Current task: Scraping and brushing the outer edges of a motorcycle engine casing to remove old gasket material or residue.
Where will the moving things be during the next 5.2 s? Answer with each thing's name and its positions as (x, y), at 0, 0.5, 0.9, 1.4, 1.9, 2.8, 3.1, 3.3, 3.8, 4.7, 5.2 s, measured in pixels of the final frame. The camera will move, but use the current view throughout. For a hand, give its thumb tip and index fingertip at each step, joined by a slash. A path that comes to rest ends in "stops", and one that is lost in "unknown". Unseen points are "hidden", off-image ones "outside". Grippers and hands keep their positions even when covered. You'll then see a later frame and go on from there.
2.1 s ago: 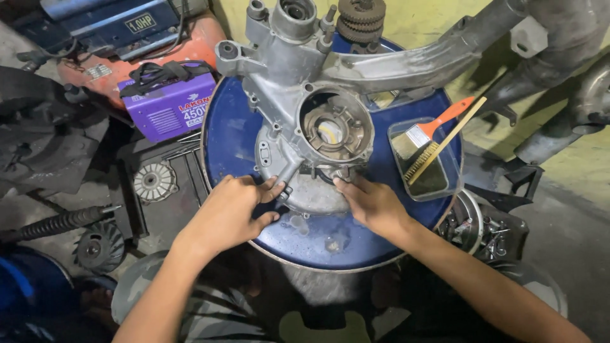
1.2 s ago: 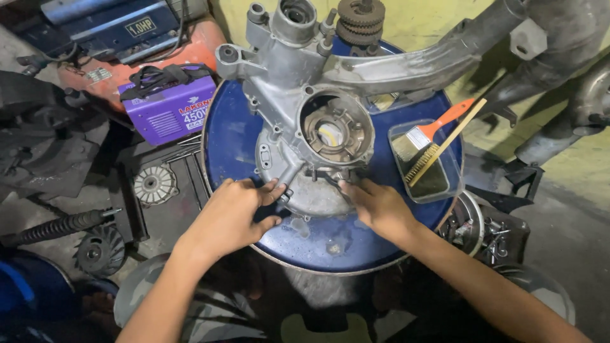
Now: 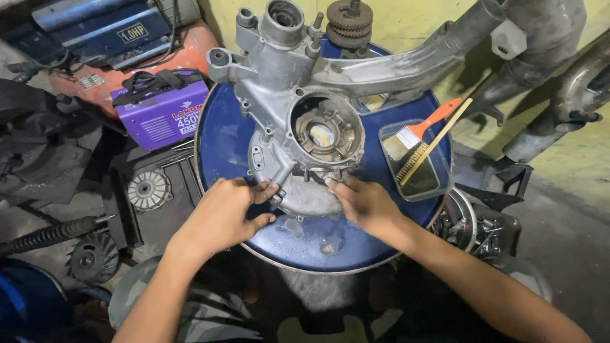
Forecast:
small black wire brush: (325, 182) (339, 186) (323, 183) (324, 185) (336, 188) (354, 196) (452, 176) (446, 176) (351, 194) (317, 201) (314, 191)
left hand: (271, 218)/(277, 191) (270, 219)/(276, 191) (271, 215)/(276, 189) (273, 216)/(274, 194) (271, 216)/(277, 188) (270, 215)/(276, 188) (269, 219)/(273, 181) (270, 218)/(273, 179) (270, 214)/(275, 188) stops
right hand: (340, 193)/(331, 186) (360, 196)/(352, 197) (337, 191)/(332, 191) (332, 191)/(335, 196) (339, 195)/(344, 203) (362, 206)/(356, 208) (452, 184)/(448, 186) (470, 180)/(448, 186) (361, 204)/(350, 198) (324, 210)/(330, 215) (331, 214)/(320, 198)

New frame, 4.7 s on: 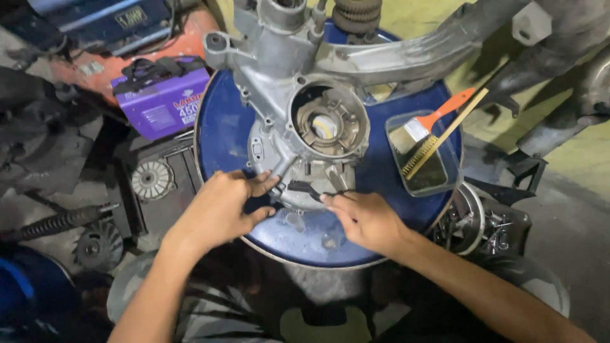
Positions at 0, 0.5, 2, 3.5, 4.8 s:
small black wire brush: (319, 197) (317, 185) (301, 183) (267, 153) (242, 157)
left hand: (272, 211)/(281, 182) (273, 212)/(279, 184) (269, 219)/(271, 192) (270, 201)/(272, 183) (276, 187)/(268, 176)
right hand: (326, 207)/(333, 211) (334, 209)/(323, 193) (305, 198)/(305, 190) (268, 165)/(275, 163) (278, 168)/(247, 142)

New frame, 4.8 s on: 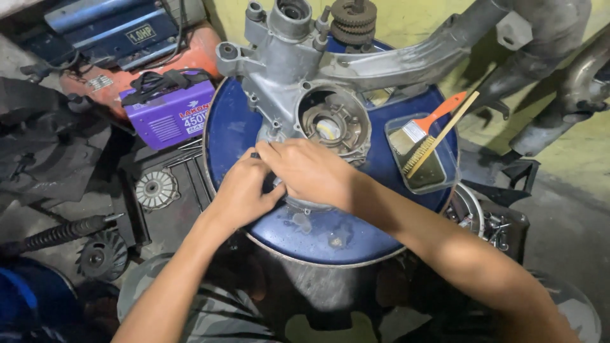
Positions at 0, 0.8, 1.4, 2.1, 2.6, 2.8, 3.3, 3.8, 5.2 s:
small black wire brush: (255, 155) (273, 146) (297, 154) (305, 163) (308, 167) (311, 169) (309, 168) hidden hidden
left hand: (287, 185)/(278, 175) (285, 188)/(284, 170) (284, 188)/(285, 168) (284, 188)/(287, 168) (286, 190)/(287, 170) (286, 195)/(287, 170) (288, 197)/(289, 172) (283, 192)/(282, 183) (285, 193)/(271, 192)
right hand: (289, 166)/(260, 142) (288, 163)/(279, 143) (297, 177)/(296, 178) (301, 179)/(299, 178) (270, 157)/(271, 145) (268, 156)/(267, 147) (257, 172)/(254, 136) (262, 146)/(255, 135) (266, 162)/(244, 136)

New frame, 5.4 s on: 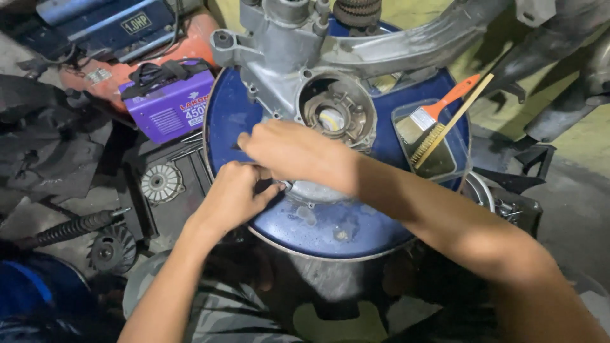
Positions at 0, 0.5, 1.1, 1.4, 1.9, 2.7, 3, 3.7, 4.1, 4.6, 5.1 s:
small black wire brush: (238, 146) (243, 140) (247, 134) (250, 130) (232, 123) (238, 118) (241, 116) (287, 159) (314, 185) (325, 187) (319, 187)
left hand: (286, 190)/(271, 188) (285, 189)/(275, 184) (282, 189)/(278, 180) (282, 188)/(281, 178) (285, 188)/(276, 183) (287, 187)/(263, 192) (286, 189)/(274, 186) (280, 188)/(287, 171) (282, 189)/(289, 169) (282, 188)/(284, 162) (282, 189)/(286, 172)
right hand: (273, 161)/(250, 141) (269, 161)/(251, 120) (270, 156)/(256, 133) (278, 161)/(268, 141) (267, 153)/(252, 132) (266, 147)/(243, 117) (269, 146)/(252, 121) (288, 163)/(284, 156) (305, 191)/(306, 194) (341, 208)/(330, 190) (324, 204)/(319, 180)

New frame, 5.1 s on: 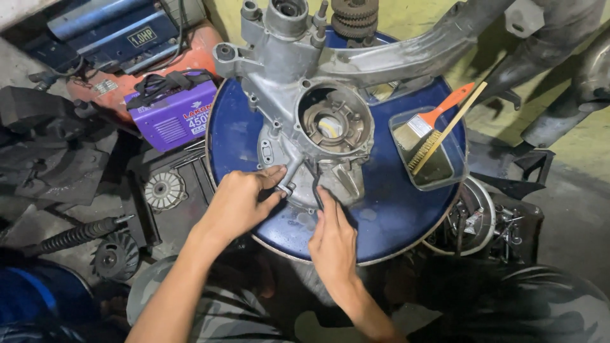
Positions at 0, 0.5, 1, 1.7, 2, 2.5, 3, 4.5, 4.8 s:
small black wire brush: (317, 193) (328, 197) (266, 151) (285, 159) (282, 159) (286, 157) (256, 141) (291, 155) (288, 158)
left hand: (281, 195)/(285, 179) (281, 195)/(285, 179) (265, 202)/(260, 196) (259, 220)/(267, 201) (263, 220)/(270, 198) (265, 223)/(271, 195) stops
right hand: (322, 210)/(317, 186) (338, 205)/(333, 193) (252, 159)/(250, 155) (248, 148)/(246, 150) (238, 135)/(236, 142) (244, 144)/(242, 150) (244, 139)/(238, 141) (255, 148)/(251, 158) (249, 154)/(245, 162)

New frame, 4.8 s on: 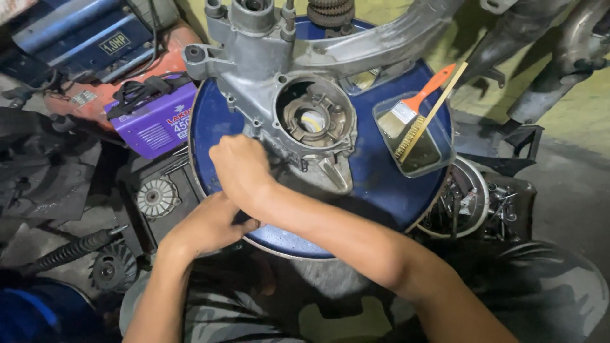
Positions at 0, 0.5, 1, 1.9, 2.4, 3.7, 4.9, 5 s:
small black wire brush: (273, 158) (276, 153) (268, 151) (250, 147) (262, 152) (253, 145) (259, 164) (259, 162)
left hand: (255, 222)/(259, 193) (259, 224)/(262, 196) (258, 193)/(250, 182) (231, 141)/(235, 145) (243, 162)/(250, 158) (236, 146)/(238, 152) (246, 175)/(245, 170) (247, 172)/(246, 167)
right hand: (233, 157)/(229, 166) (237, 152)/(232, 159) (235, 142)/(232, 139) (337, 148)/(343, 151) (344, 145)/(349, 147) (347, 149)/(352, 149) (341, 153)/(344, 152) (338, 152)/(341, 151)

